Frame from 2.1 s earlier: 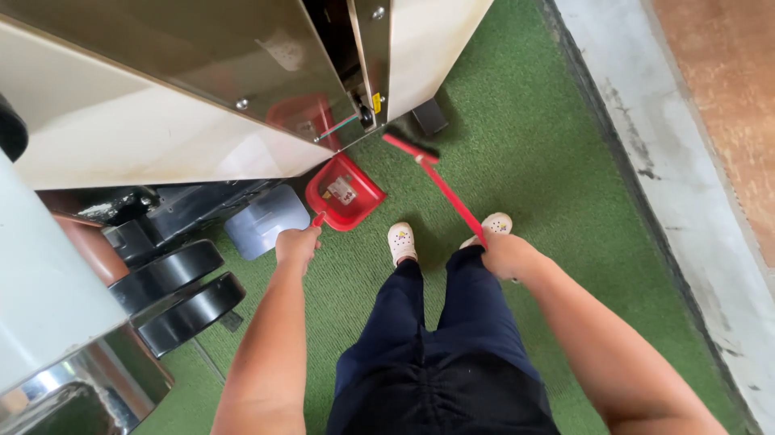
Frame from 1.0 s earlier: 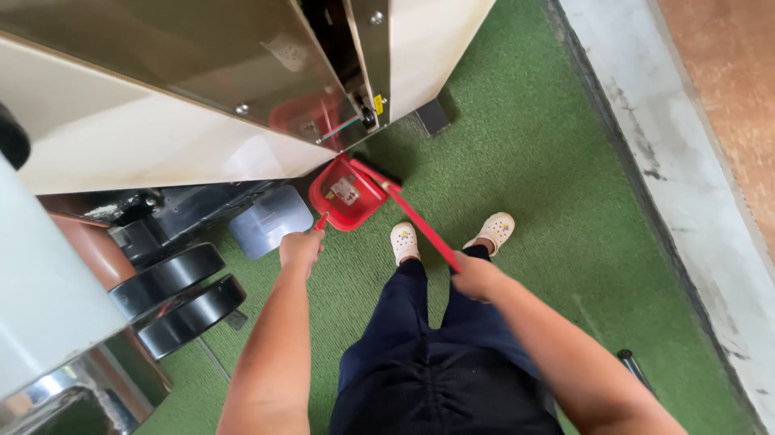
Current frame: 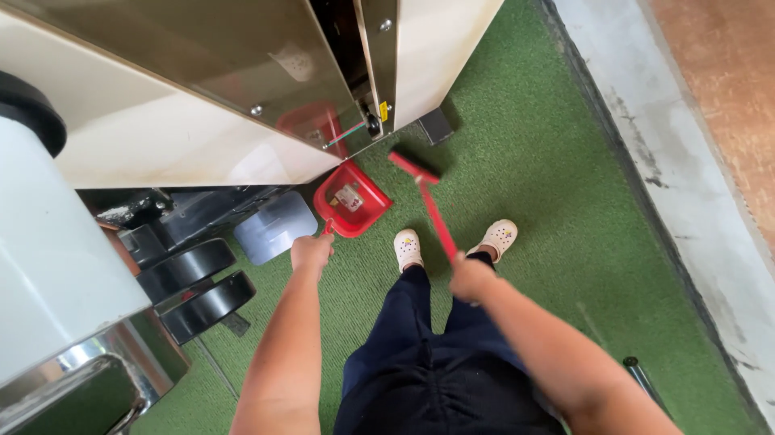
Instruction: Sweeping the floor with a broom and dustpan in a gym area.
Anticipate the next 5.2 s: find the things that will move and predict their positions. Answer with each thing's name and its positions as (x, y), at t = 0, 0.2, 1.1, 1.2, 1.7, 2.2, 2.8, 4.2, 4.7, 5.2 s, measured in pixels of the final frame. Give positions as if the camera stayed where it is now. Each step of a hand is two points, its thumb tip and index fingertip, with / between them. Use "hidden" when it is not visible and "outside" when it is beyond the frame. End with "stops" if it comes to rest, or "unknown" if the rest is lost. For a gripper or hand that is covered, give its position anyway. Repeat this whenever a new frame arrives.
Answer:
red long-handled dustpan: (351, 199) (352, 202) (352, 202) (352, 201) (352, 204) (355, 202) (368, 212) (365, 240) (356, 248) (348, 254)
red broom with black bristles: (434, 211) (391, 245) (426, 240) (453, 224) (425, 239) (414, 211) (552, 239) (503, 259) (462, 276) (399, 279)
left hand: (331, 237)/(328, 250) (330, 239)/(328, 253) (330, 240)/(328, 254) (331, 243)/(329, 256) (331, 245)/(328, 259) (338, 244)/(336, 255) (314, 276)/(312, 284) (329, 294)/(324, 309) (316, 289)/(313, 306) (308, 283)/(304, 299)
right hand: (461, 275)/(466, 254) (447, 310)/(445, 291) (486, 304)/(481, 271) (509, 299)/(507, 268) (463, 296)/(461, 275) (444, 265)/(449, 244) (609, 314)/(606, 283) (513, 312)/(519, 306) (498, 345)/(499, 315) (428, 345)/(430, 320)

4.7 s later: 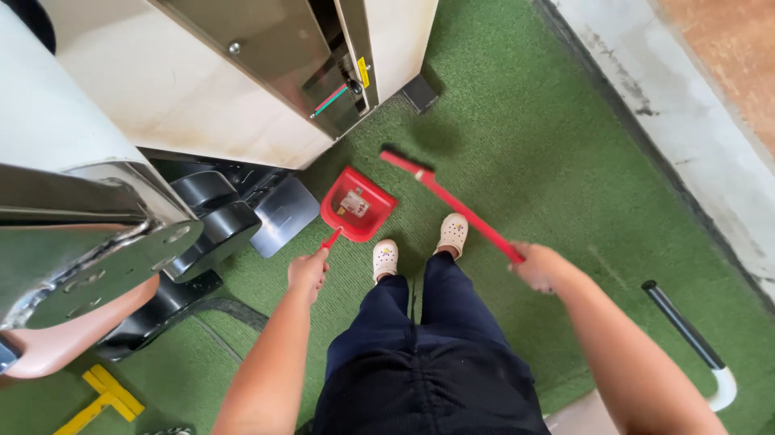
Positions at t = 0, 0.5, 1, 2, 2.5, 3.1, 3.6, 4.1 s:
red broom with black bristles: (465, 211) (404, 228) (435, 166) (412, 225) (506, 199) (411, 248) (469, 192) (458, 199)
right hand: (509, 268)/(507, 243) (442, 285)/(441, 263) (458, 224)/(466, 208) (469, 257)/(456, 240) (550, 253)/(562, 256) (462, 306)/(468, 299) (472, 259)/(489, 254) (485, 277)/(497, 249)

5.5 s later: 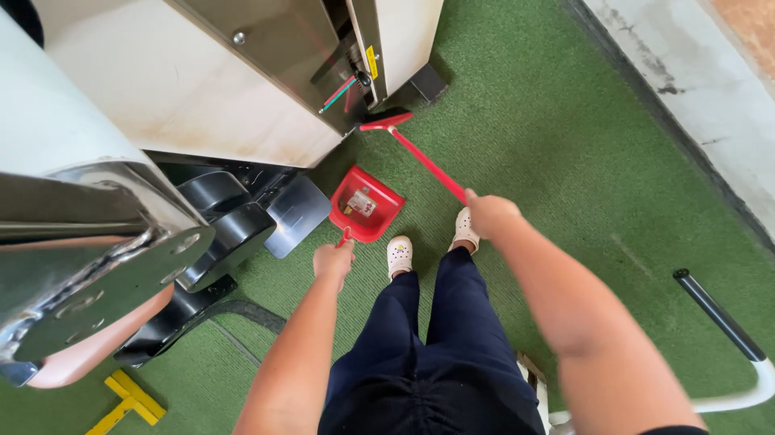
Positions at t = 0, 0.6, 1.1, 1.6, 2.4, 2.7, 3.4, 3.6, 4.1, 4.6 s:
red long-handled dustpan: (366, 204) (365, 204) (366, 205) (366, 204) (365, 214) (364, 213) (364, 214) (366, 213) (370, 215) (359, 248)
red broom with black bristles: (426, 162) (428, 166) (433, 189) (441, 220) (468, 205) (438, 237) (433, 253) (467, 208) (442, 251) (558, 170)
left hand: (352, 239)/(349, 257) (350, 240)/(348, 256) (351, 239)/(349, 257) (346, 241)/(345, 257) (344, 243)/(342, 260) (345, 244)/(342, 262) (346, 244)/(343, 261) (349, 249)/(347, 267) (372, 263)/(372, 279) (349, 317)/(351, 329)
right hand: (473, 215)/(469, 194) (469, 229)/(469, 203) (484, 251)/(479, 217) (495, 290)/(492, 256) (495, 275)/(504, 245) (493, 296)/(486, 266) (493, 309)/(484, 277) (519, 281)/(517, 248) (513, 296)/(501, 265) (616, 217)/(609, 189)

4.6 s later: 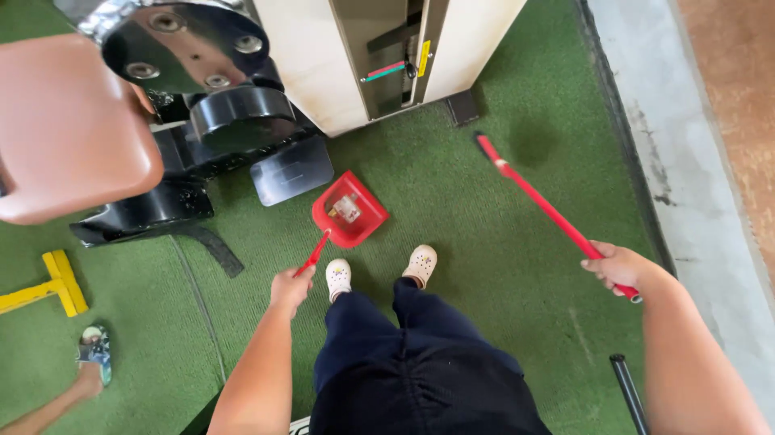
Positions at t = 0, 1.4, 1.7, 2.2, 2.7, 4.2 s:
red long-handled dustpan: (349, 210) (332, 234) (334, 234) (399, 192) (429, 170) (416, 170)
red broom with black bristles: (547, 209) (433, 276) (387, 293) (554, 267) (458, 234) (468, 230)
left hand: (314, 267)/(311, 279) (293, 268)/(284, 280) (290, 262)/(279, 276) (341, 220)/(336, 228) (407, 197)/(396, 210) (394, 199)/(385, 213)
right hand: (581, 266)/(584, 242) (416, 337)/(423, 335) (400, 370)/(406, 353) (534, 311)/(538, 316) (482, 298)/(483, 272) (494, 289)/(494, 271)

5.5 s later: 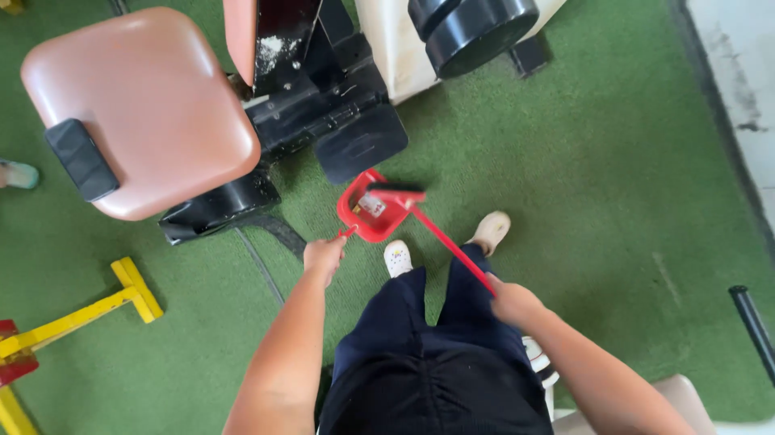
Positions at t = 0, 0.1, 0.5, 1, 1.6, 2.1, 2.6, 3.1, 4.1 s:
red long-handled dustpan: (373, 207) (371, 211) (378, 208) (385, 215) (336, 223) (308, 216) (377, 241) (503, 194) (694, 140)
red broom with black bristles: (449, 244) (463, 254) (537, 201) (477, 253) (555, 189) (383, 239) (477, 294) (628, 321) (714, 274)
left hand: (344, 239)/(340, 257) (346, 241)/(342, 258) (354, 258)/(351, 274) (364, 252)/(361, 269) (281, 278)/(281, 289) (268, 257)/(262, 275) (305, 255)/(297, 264) (429, 210)/(417, 219) (611, 131)/(601, 139)
right hand: (496, 301)/(489, 272) (515, 308)/(513, 277) (535, 252)/(539, 240) (538, 305)/(530, 279) (543, 231)/(547, 234) (401, 317)/(407, 287) (514, 366)/(516, 337) (592, 358)/(592, 358) (696, 338)/(688, 325)

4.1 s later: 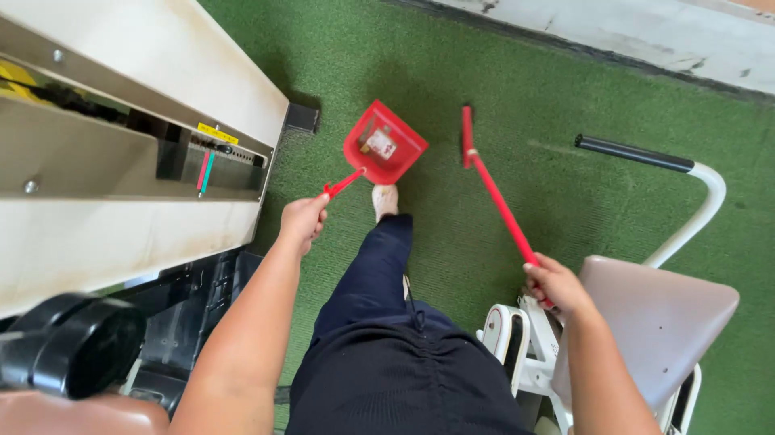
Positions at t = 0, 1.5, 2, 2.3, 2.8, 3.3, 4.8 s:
red long-handled dustpan: (384, 144) outside outside outside outside outside outside
red broom with black bristles: (500, 203) (525, 3) outside outside outside outside outside
left hand: (326, 195)/(326, 206) (325, 28)/(330, 41) outside/(315, 6) outside outside outside outside
right hand: (526, 267)/(522, 253) (529, 23)/(533, 22) outside outside outside outside outside

